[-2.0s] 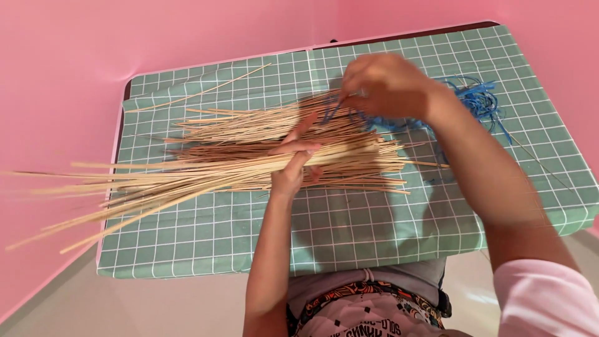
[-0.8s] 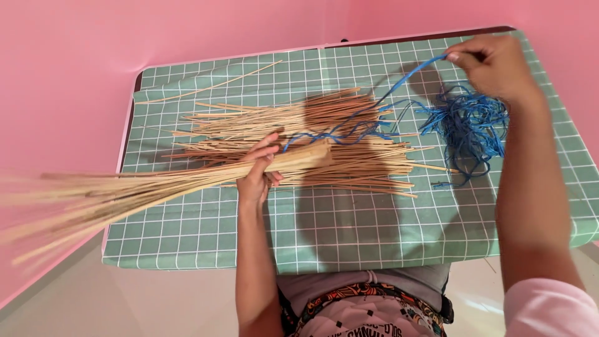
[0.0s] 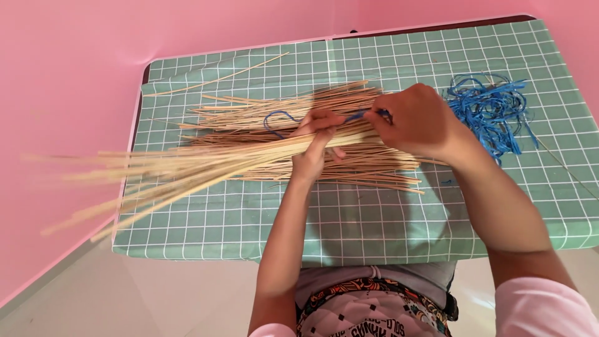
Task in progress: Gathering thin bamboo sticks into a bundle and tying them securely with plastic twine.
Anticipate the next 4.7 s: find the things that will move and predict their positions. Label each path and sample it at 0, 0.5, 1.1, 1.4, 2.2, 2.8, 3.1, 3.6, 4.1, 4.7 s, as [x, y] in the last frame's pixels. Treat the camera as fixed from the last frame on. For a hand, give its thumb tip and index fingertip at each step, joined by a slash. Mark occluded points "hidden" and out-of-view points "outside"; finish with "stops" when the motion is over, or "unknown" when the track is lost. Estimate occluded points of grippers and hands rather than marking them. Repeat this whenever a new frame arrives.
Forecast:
thick bundle of bamboo sticks: [245, 156] [252, 146] [246, 144] [256, 160] [257, 150] [266, 145] [280, 146] [274, 136] [261, 143] [258, 150]
strand of blue plastic twine: [348, 118] [325, 133] [319, 141] [335, 139] [334, 151] [343, 149] [350, 149] [331, 127] [332, 148] [329, 143]
left hand: [331, 128]/[339, 118] [309, 107]/[322, 108] [304, 130]/[318, 132] [324, 130]/[334, 128] [314, 137]/[330, 140] [328, 139]/[342, 140] [334, 138]/[345, 140] [306, 116]/[321, 118] [313, 137]/[317, 132] [309, 131]/[317, 130]
right hand: [374, 115]/[378, 122] [346, 160]/[329, 139] [363, 114]/[359, 108] [352, 125]/[353, 116] [356, 140]/[353, 138] [349, 134]/[346, 131] [370, 106]/[358, 103] [340, 142]/[332, 142] [369, 106]/[361, 100] [347, 127]/[355, 125]

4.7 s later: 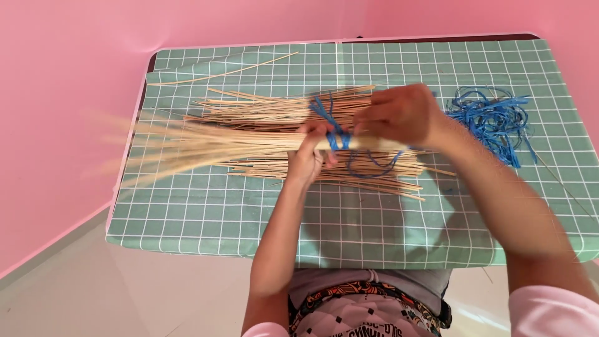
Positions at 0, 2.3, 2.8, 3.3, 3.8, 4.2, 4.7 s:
thick bundle of bamboo sticks: [267, 143] [241, 126] [263, 127] [256, 149] [261, 146] [272, 146] [271, 146]
strand of blue plastic twine: [339, 140] [318, 105] [339, 129] [348, 135] [352, 135] [349, 137] [345, 133]
left hand: [320, 127]/[327, 127] [299, 97]/[300, 96] [315, 119]/[321, 115] [332, 126]/[333, 119] [346, 131]/[337, 126] [345, 127]/[334, 124] [346, 130]/[340, 126]
right hand: [359, 126]/[367, 124] [370, 122]/[358, 115] [361, 140]/[352, 132] [362, 119]/[364, 116] [364, 119]/[393, 96] [355, 125]/[372, 112] [353, 131]/[351, 120]

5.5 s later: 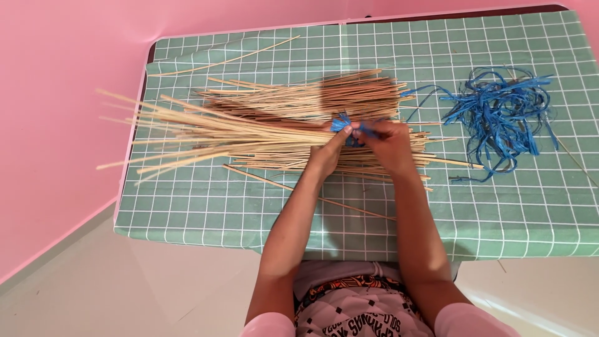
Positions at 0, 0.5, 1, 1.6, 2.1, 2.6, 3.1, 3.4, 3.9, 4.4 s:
thick bundle of bamboo sticks: [262, 136] [260, 133] [256, 130] [248, 143] [250, 152] [253, 152] [251, 151] [254, 144] [257, 127] [340, 71]
strand of blue plastic twine: [349, 132] [345, 128] [347, 124] [355, 131] [356, 135] [359, 135] [356, 136] [352, 134] [351, 135] [421, 151]
left hand: [354, 127]/[345, 130] [349, 125]/[340, 125] [352, 131]/[345, 132] [363, 130]/[357, 128] [360, 134]/[353, 136] [358, 136]/[354, 137] [347, 131]/[349, 130] [338, 123]/[342, 126] [333, 114]/[334, 120] [395, 134]/[392, 119]
right hand: [355, 133]/[355, 131] [358, 139]/[350, 130] [354, 138]/[357, 132] [360, 126]/[362, 113] [367, 132]/[359, 119] [364, 129]/[362, 122] [364, 129]/[369, 114] [375, 127]/[388, 103] [383, 127]/[389, 104] [404, 156]/[409, 123]

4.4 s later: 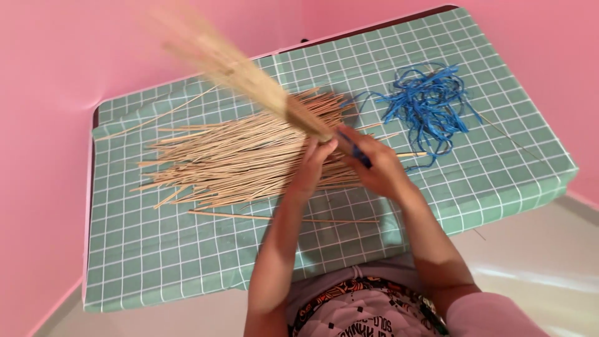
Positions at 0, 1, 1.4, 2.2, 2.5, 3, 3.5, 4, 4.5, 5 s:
thick bundle of bamboo sticks: [271, 95] [377, 111] stops
strand of blue plastic twine: [356, 153] [406, 153] stops
small bunch of bamboo sticks: hidden hidden hidden hidden [261, 163] [261, 154] [244, 167] stops
single thin bamboo stick: [283, 219] [271, 205] [263, 182] hidden hidden hidden hidden hidden hidden hidden
left hand: [335, 142]/[331, 128] [260, 155]/[259, 165] [256, 150]/[256, 164] [267, 150]/[272, 169] [275, 144]/[285, 145] [244, 141]/[263, 148] [241, 141]/[263, 151] [236, 143]/[262, 149] [238, 143]/[265, 147] [244, 143]/[270, 148]
right hand: [346, 160]/[341, 130] [317, 202]/[327, 202] [306, 156]/[313, 155] [312, 129]/[311, 129] [304, 144]/[297, 144] [338, 107]/[347, 87] [322, 122]/[321, 117] [326, 138]/[327, 133] [326, 134]/[325, 131] [335, 117]/[329, 117]

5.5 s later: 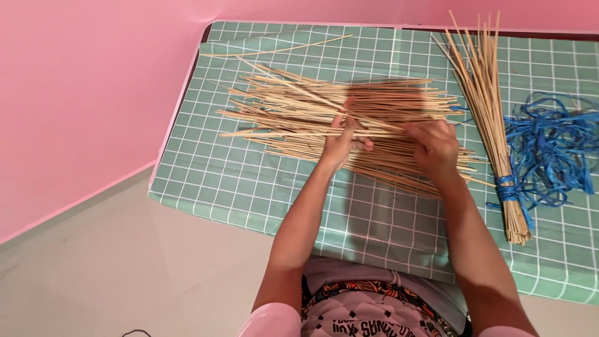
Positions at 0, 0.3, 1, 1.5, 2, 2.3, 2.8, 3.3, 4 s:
left hand: [351, 115]/[354, 100] [354, 118]/[366, 128] [329, 109]/[354, 119] [333, 111]/[356, 126] [335, 112]/[357, 115] [334, 110]/[359, 111] [345, 113]/[361, 107] [334, 111]/[356, 123] [328, 110]/[351, 119]
right hand: [413, 127]/[402, 129] [406, 132]/[398, 131] [425, 123]/[435, 100] [423, 122]/[430, 109] [417, 139]/[420, 136] [434, 123]/[432, 125] [422, 128]/[417, 130] [437, 120]/[438, 118] [433, 121]/[430, 108]

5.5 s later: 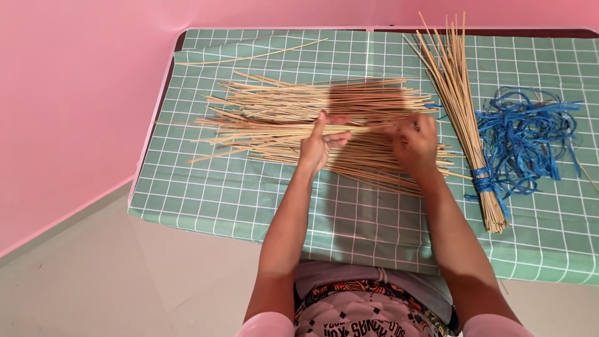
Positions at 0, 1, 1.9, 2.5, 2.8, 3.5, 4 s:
left hand: [317, 114]/[339, 118] [307, 111]/[333, 118] [306, 112]/[334, 113] [314, 115]/[338, 122] [330, 116]/[352, 122] [314, 115]/[332, 112] [310, 115]/[331, 115]
right hand: [388, 125]/[389, 125] [401, 125]/[396, 113] [406, 124]/[404, 116] [410, 118]/[408, 120] [393, 132]/[387, 135] [406, 122]/[396, 111] [389, 135]/[388, 135]

